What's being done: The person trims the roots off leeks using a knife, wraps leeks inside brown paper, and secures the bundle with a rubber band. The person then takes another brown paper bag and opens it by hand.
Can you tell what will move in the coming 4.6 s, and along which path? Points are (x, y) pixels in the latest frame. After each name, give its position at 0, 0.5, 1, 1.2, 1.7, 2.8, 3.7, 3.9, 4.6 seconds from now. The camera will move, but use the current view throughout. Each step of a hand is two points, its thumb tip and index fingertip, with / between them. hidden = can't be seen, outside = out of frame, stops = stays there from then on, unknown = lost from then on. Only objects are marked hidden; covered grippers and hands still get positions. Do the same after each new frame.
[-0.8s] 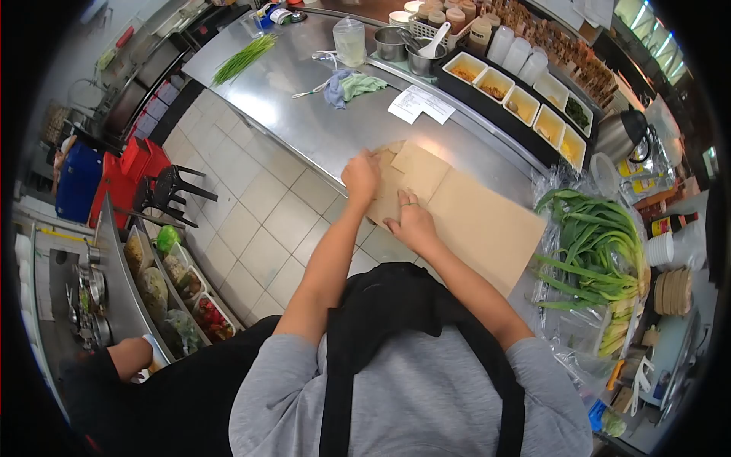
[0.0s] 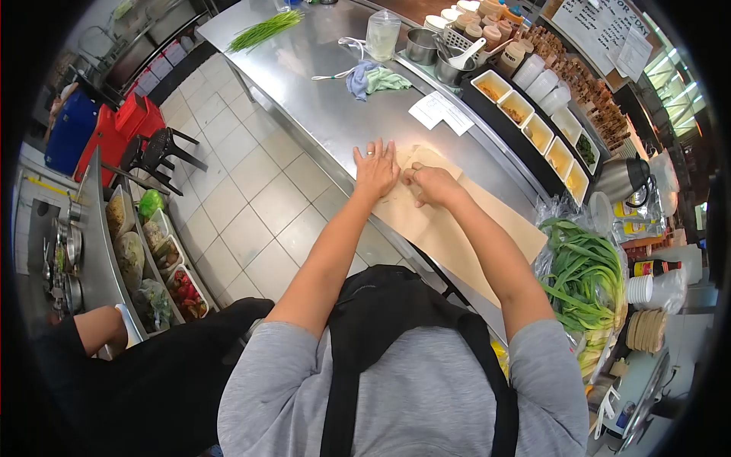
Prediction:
brown paper bag: (459, 219) (453, 220) (451, 222) (455, 216) (458, 219) (450, 232) (438, 232) (434, 232) (426, 230)
left hand: (393, 164)/(391, 139) (394, 182)/(397, 181) (406, 195)/(403, 192) (407, 195)/(402, 192) (409, 197)/(401, 192) (425, 189)/(415, 190) (428, 174)/(419, 173) (431, 173)/(425, 176) (428, 171)/(419, 175)
right hand: (422, 204)/(413, 188) (416, 204)/(419, 197) (425, 196)/(428, 196) (414, 209)/(427, 210) (431, 223)/(433, 231) (434, 197)/(440, 177) (437, 186)/(438, 186) (434, 190)/(436, 191) (431, 191)/(431, 189)

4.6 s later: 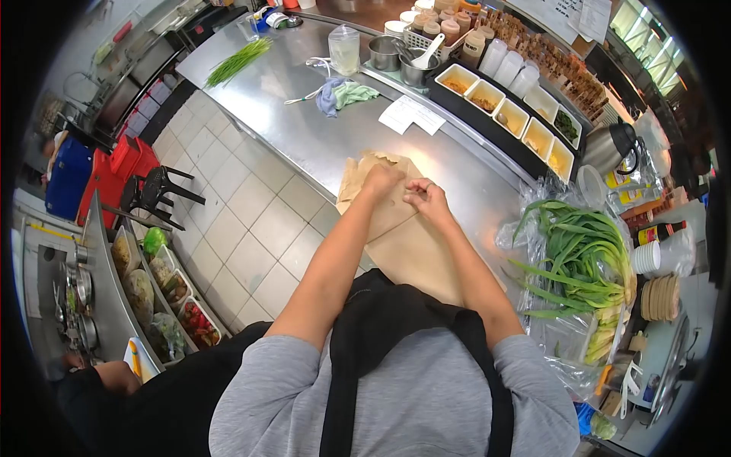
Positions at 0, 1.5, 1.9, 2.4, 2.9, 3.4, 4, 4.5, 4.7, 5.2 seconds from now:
brown paper bag: (409, 233) (413, 229) (415, 232) (411, 230) (420, 237) (392, 248) (200, 244) (244, 206) (275, 153) (270, 147)
left hand: (403, 175)/(396, 181) (402, 179)/(393, 182) (387, 157)/(396, 179) (393, 175)/(393, 182) (380, 206)/(375, 203) (355, 192)/(351, 189) (282, 286)/(262, 237) (322, 284)/(328, 238) (337, 284)/(346, 238) (276, 179)/(294, 174)
right hand: (408, 194)/(408, 192) (434, 207)/(428, 203) (398, 190)/(405, 178) (410, 199)/(408, 191) (426, 224)/(425, 225) (409, 238)/(413, 230) (243, 209)/(230, 202) (297, 169)/(273, 175) (332, 134)/(307, 135) (345, 173)/(329, 145)

